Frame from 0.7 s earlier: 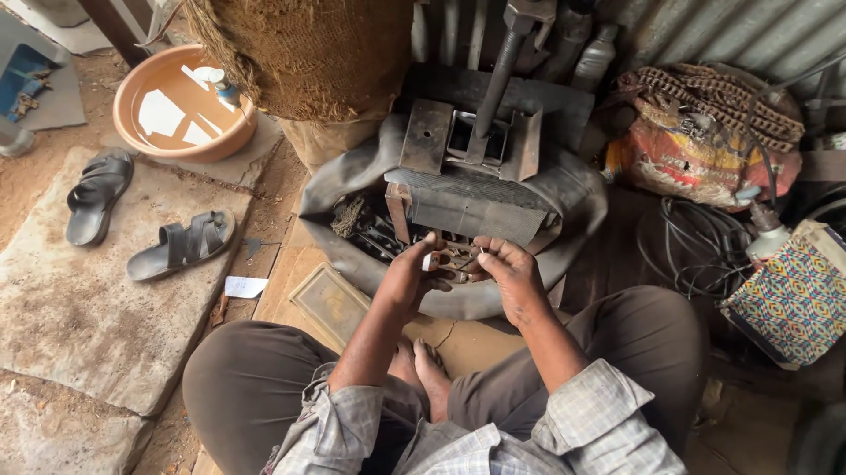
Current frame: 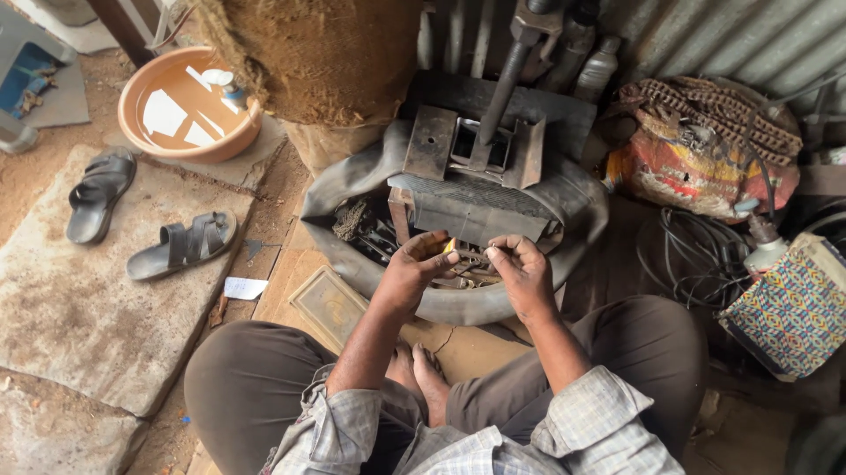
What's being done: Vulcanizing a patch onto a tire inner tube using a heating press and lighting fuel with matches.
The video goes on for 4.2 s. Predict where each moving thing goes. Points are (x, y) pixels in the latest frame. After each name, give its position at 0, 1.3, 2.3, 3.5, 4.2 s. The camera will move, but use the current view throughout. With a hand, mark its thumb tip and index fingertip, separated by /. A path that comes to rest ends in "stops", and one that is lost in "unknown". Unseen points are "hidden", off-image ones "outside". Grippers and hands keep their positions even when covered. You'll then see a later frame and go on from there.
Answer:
matchstick: (488, 249) (527, 134) (506, 144) stops
left hand: (452, 254)/(447, 236) (443, 248)/(422, 229) stops
right hand: (493, 250)/(491, 245) (535, 137)/(534, 138) (509, 153)/(514, 155) (503, 157)/(508, 153) (508, 152)/(513, 151)

